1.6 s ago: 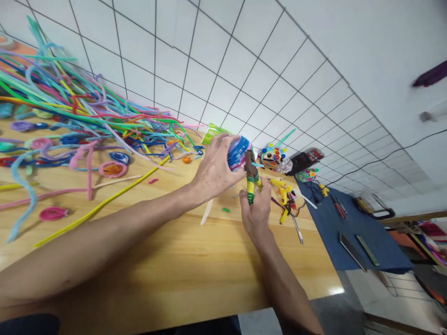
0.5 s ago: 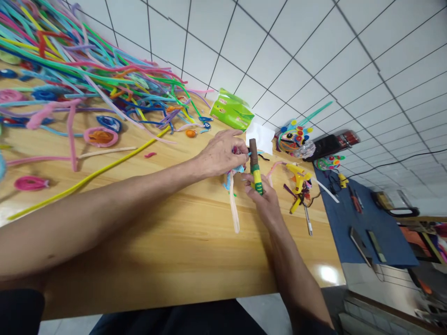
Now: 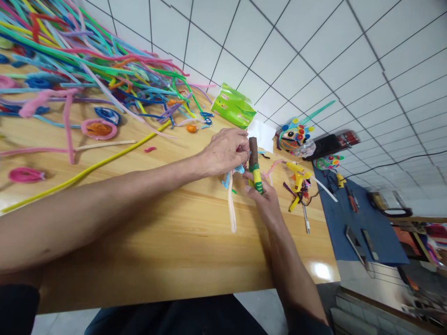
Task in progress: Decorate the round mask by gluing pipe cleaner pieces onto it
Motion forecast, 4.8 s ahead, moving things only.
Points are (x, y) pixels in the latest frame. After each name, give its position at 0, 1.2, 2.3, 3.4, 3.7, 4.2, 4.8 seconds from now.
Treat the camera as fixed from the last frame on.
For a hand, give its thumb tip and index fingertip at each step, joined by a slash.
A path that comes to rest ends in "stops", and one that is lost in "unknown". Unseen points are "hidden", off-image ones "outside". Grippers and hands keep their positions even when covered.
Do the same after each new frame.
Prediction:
green and yellow pliers: (255, 167) (252, 169) (257, 168) (262, 175) (267, 169) (264, 169) (263, 167)
right hand: (245, 186)/(240, 175) (244, 184)/(246, 180) (248, 186)/(246, 183) (260, 191)/(257, 191) (269, 176)/(269, 181) (268, 160)/(267, 157) (256, 151)/(252, 153)

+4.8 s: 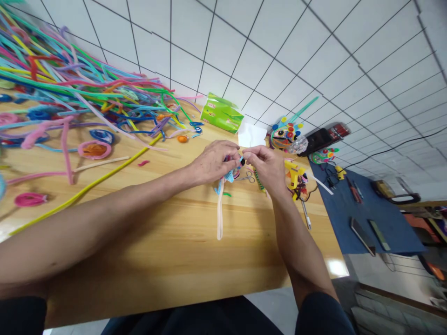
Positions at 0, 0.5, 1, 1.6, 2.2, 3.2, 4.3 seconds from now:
round colorful pipe cleaner mask: (230, 170) (229, 167) (229, 167) (231, 164) stops
left hand: (236, 162)/(235, 169) (236, 160)/(234, 166) (236, 158)/(234, 163) (230, 155)/(235, 150) (229, 168)/(237, 152) (227, 167)/(238, 151) (230, 177)/(240, 152)
right hand: (243, 154)/(241, 157) (243, 149)/(249, 162) (244, 164)/(250, 154) (237, 170)/(240, 159) (240, 168)/(244, 160) (237, 165)/(236, 158) (239, 163)/(236, 161)

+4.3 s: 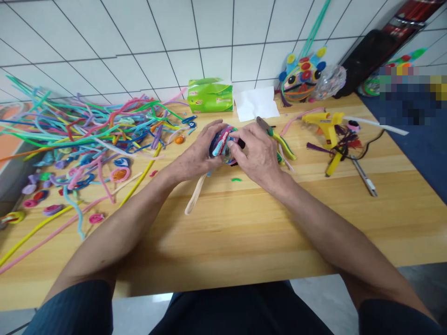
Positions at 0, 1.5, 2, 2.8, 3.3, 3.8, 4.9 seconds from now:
yellow hot glue gun: (324, 123) (324, 123) (325, 123) (277, 111) (262, 121) (259, 125) (258, 129)
left hand: (226, 161)/(229, 129) (216, 162)/(221, 148) stops
right hand: (231, 143)/(228, 141) (284, 125)/(280, 138) (324, 133)/(327, 132) (265, 127)/(277, 123) (258, 132)/(263, 125) (260, 135)/(265, 129) (261, 137)/(265, 133)

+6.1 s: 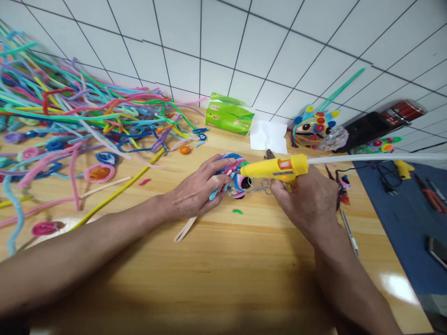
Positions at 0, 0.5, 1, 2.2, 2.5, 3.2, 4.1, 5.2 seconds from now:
yellow hot glue gun: (278, 168) (277, 170) (276, 171) (313, 159) (357, 147) (325, 174) stops
small silver scissors: (263, 187) (263, 187) (263, 187) (263, 187) (263, 187) (263, 187) (254, 184) (247, 185)
right hand: (279, 177)/(283, 173) (278, 179)/(283, 176) (279, 181)/(282, 177) (290, 167)/(300, 175) (336, 153)/(339, 151) (303, 186)/(302, 180) (255, 187)/(248, 184) (248, 185)/(241, 187)

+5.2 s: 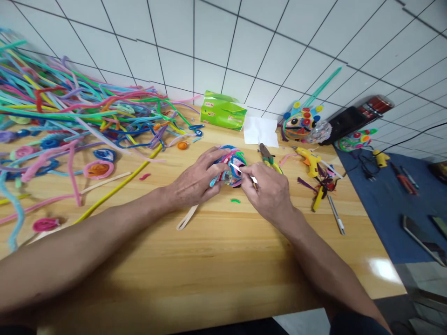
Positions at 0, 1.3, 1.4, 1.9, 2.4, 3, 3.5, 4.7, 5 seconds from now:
small silver scissors: (243, 173) (242, 174) (242, 173) (242, 174) (241, 174) (241, 174) (243, 173) (261, 170) hidden
left hand: (222, 183)/(234, 170) (221, 181)/(233, 169) (221, 182)/(233, 169) (222, 182)/(234, 170) (222, 182)/(233, 171) (222, 182)/(233, 171) (223, 183)/(234, 170) (223, 181)/(231, 167) (221, 178)/(229, 146)
right hand: (244, 173)/(238, 175) (242, 173)/(237, 176) (243, 173)/(238, 176) (242, 174)/(236, 178) (242, 174)/(238, 176) (241, 175)/(237, 177) (244, 173)/(239, 175) (264, 159)/(262, 156) (247, 168)/(246, 146)

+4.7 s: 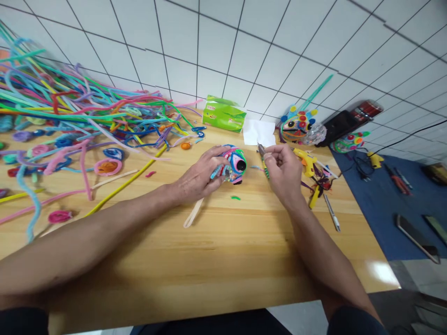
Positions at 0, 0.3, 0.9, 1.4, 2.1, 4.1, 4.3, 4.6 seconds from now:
round colorful pipe cleaner mask: (232, 165) (229, 163) (233, 155) (221, 160) (223, 161) (224, 159) (222, 156) (221, 155)
left hand: (224, 178)/(232, 164) (223, 175)/(230, 145) (189, 127)/(210, 132) (214, 153)/(218, 144) (217, 154)/(225, 150) (225, 179)/(216, 149) (225, 174)/(215, 150) (224, 172)/(214, 151)
right hand: (262, 158)/(260, 155) (247, 166)/(246, 146) (244, 154)/(245, 147) (224, 161)/(231, 153) (234, 152)/(237, 154) (242, 146)/(236, 152) (251, 148)/(255, 143) (183, 225)/(166, 215)

